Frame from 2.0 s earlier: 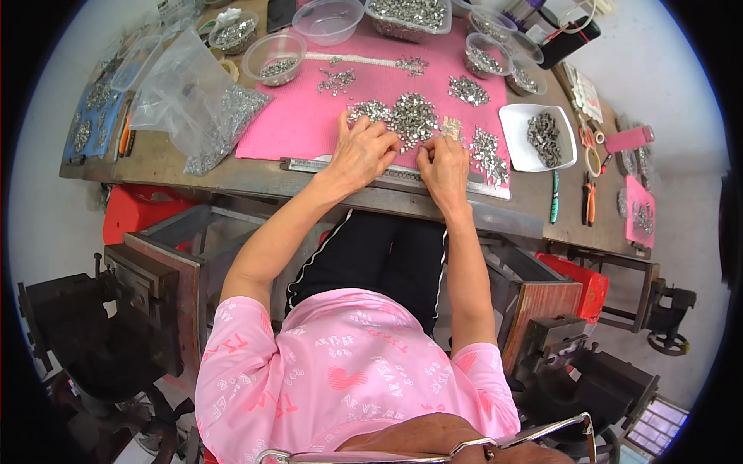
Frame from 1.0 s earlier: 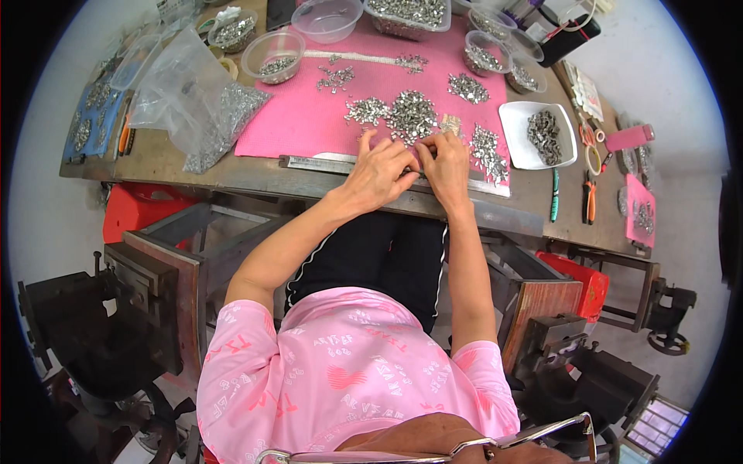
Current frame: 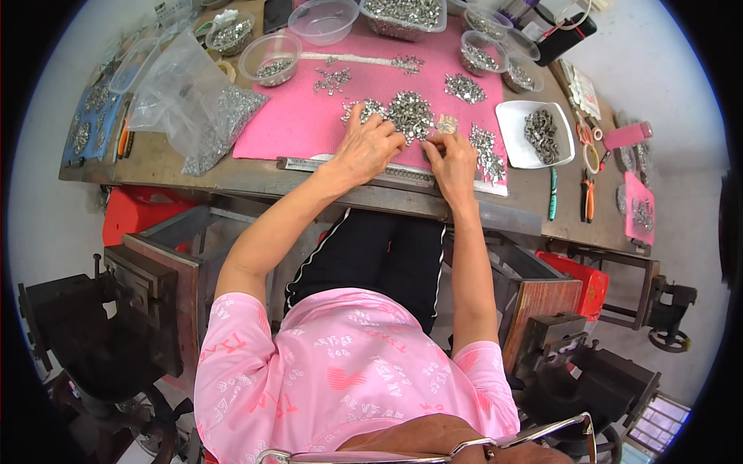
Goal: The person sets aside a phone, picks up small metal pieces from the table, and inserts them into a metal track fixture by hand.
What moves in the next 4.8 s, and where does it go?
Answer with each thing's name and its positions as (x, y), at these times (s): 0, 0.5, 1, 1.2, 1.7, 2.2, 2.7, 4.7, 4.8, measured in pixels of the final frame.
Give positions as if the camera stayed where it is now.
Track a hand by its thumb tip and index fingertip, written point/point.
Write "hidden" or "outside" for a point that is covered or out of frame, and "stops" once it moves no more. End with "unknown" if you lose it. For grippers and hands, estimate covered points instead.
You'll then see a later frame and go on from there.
hinged metal track fixture: (312, 165) (312, 165) (312, 165) (336, 168) (355, 175) (418, 184) (412, 185) (395, 186) (395, 186)
left hand: (397, 150)/(398, 146) (421, 177)/(420, 171) (381, 162)/(386, 156) (325, 166)/(322, 152) (338, 191)/(333, 160) (398, 189)/(404, 168) (393, 191)/(399, 172) (403, 74)/(400, 71) (403, 74)/(401, 71)
right hand: (426, 145)/(432, 144) (436, 171)/(438, 170) (430, 175)/(432, 172) (425, 176)/(431, 172) (459, 178)/(462, 173) (446, 196)/(446, 187) (456, 147)/(460, 144) (417, 76)/(418, 75) (422, 78)/(426, 78)

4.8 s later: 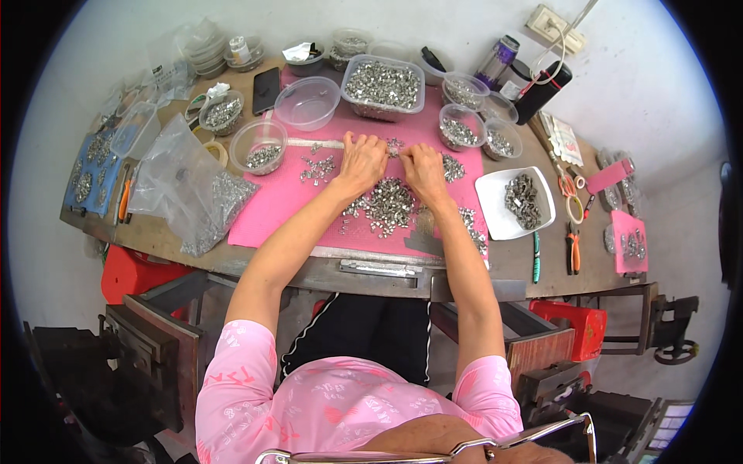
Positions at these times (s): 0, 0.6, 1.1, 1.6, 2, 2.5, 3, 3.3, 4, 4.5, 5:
hinged metal track fixture: (381, 270) (381, 270) (392, 267) (400, 269) (403, 264) (378, 266) (375, 266) (384, 266) (392, 269) (392, 269) (399, 269)
left hand: (385, 154)/(383, 150) (397, 181)/(395, 178) (388, 263)/(388, 259) (396, 266)/(396, 263) (397, 267)/(397, 263) (384, 171)/(381, 166) (382, 147)/(376, 143) (399, 221)/(397, 219) (398, 241)/(395, 237) (392, 258)/(393, 255) (393, 267)/(394, 265)
right hand: (403, 158)/(407, 158) (416, 248)/(418, 248) (407, 267)/(409, 266) (414, 268)/(415, 263) (419, 264)/(418, 260) (418, 267)/(418, 263) (415, 267)/(416, 263) (418, 265)/(418, 261) (437, 192)/(441, 190) (423, 255)/(427, 255) (425, 256)/(428, 255)

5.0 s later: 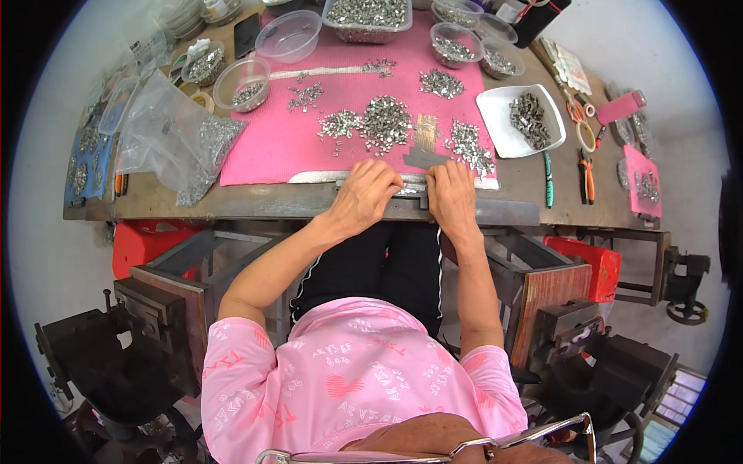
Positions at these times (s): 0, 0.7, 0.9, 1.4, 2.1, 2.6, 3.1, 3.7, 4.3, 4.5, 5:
left hand: (394, 189)/(395, 185) (394, 198)/(395, 175) (394, 198)/(396, 174) (407, 174)/(410, 161) (399, 159)/(406, 153) (397, 166)/(408, 162) (394, 187)/(399, 173) (395, 188)/(404, 173) (395, 196)/(398, 186) stops
right hand: (429, 176)/(432, 175) (415, 190)/(420, 187) (415, 189)/(419, 186) (413, 194)/(413, 188) (436, 150)/(437, 143) (432, 146)/(436, 145) (436, 149)/(435, 145) (436, 152)/(436, 147) (432, 157)/(433, 152) (421, 180)/(420, 177) (410, 186)/(412, 185)

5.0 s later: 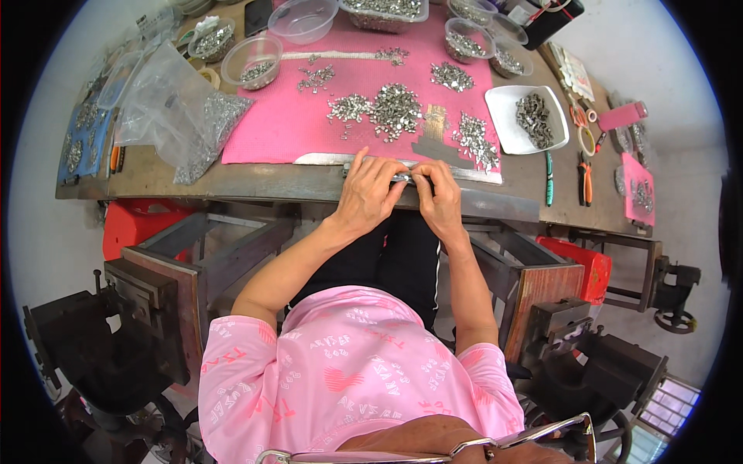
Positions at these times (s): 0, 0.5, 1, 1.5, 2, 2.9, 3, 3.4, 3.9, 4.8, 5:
hinged metal track fixture: (399, 177) (400, 178) (400, 177) (401, 177) (400, 176) (373, 173) stops
right hand: (416, 175)/(419, 173) (418, 175)/(418, 173) (415, 179)/(416, 174) (415, 181)/(416, 173) (413, 179)/(413, 172) (356, 129)/(350, 123) (355, 127)/(351, 123) (371, 147)/(373, 143) (382, 164)/(383, 160) (379, 178)/(379, 171) (377, 179)/(376, 172)

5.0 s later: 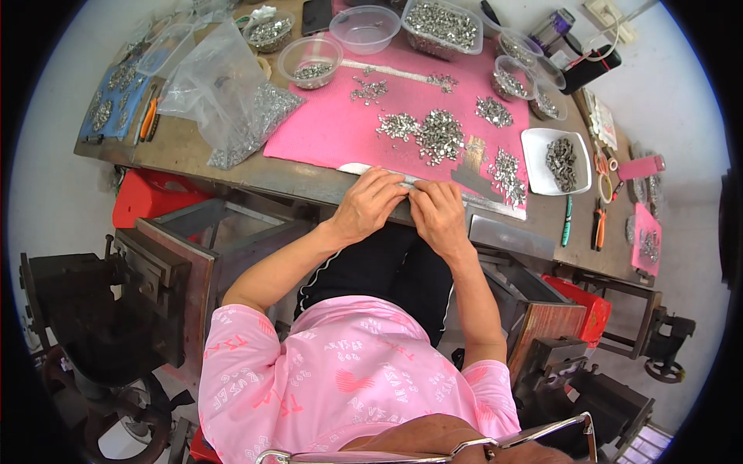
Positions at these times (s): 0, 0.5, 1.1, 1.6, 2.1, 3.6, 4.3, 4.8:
left hand: (398, 197)/(402, 188) (367, 103)/(376, 86) (368, 97)/(372, 91) (416, 157)/(418, 153) (394, 163)/(404, 157) (397, 167)/(397, 161) (412, 187)/(413, 183) (415, 195)/(414, 191)
right hand: (414, 199)/(415, 192) (392, 146)/(400, 145) (417, 162)/(421, 162) (419, 192)/(423, 189) (427, 181)/(427, 176) (426, 175)/(428, 172) (428, 197)/(432, 192) (427, 198)/(432, 194)

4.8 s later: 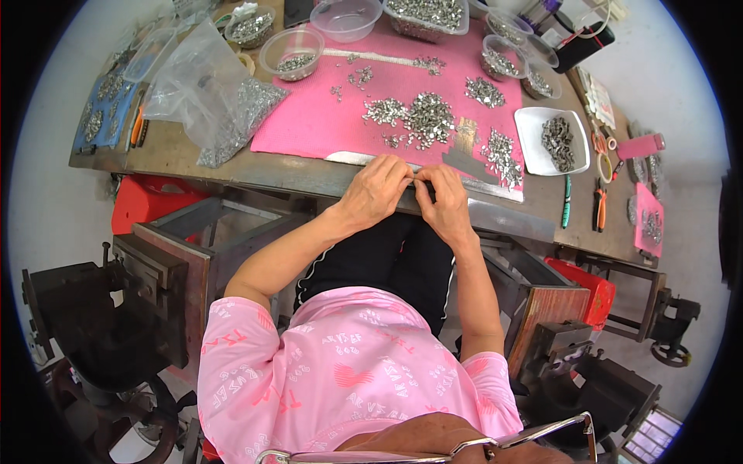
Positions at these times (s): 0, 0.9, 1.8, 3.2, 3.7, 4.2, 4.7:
left hand: (405, 180)/(404, 176) (383, 137)/(384, 129) (396, 156)/(396, 152) (385, 143)/(382, 136) (391, 156)/(393, 151) (392, 155)/(393, 150) (419, 179)/(418, 174)
right hand: (418, 182)/(423, 178) (406, 147)/(407, 142) (424, 182)/(426, 177) (412, 142)/(415, 140) (435, 161)/(436, 158) (437, 183)/(440, 179) (436, 187)/(438, 180)

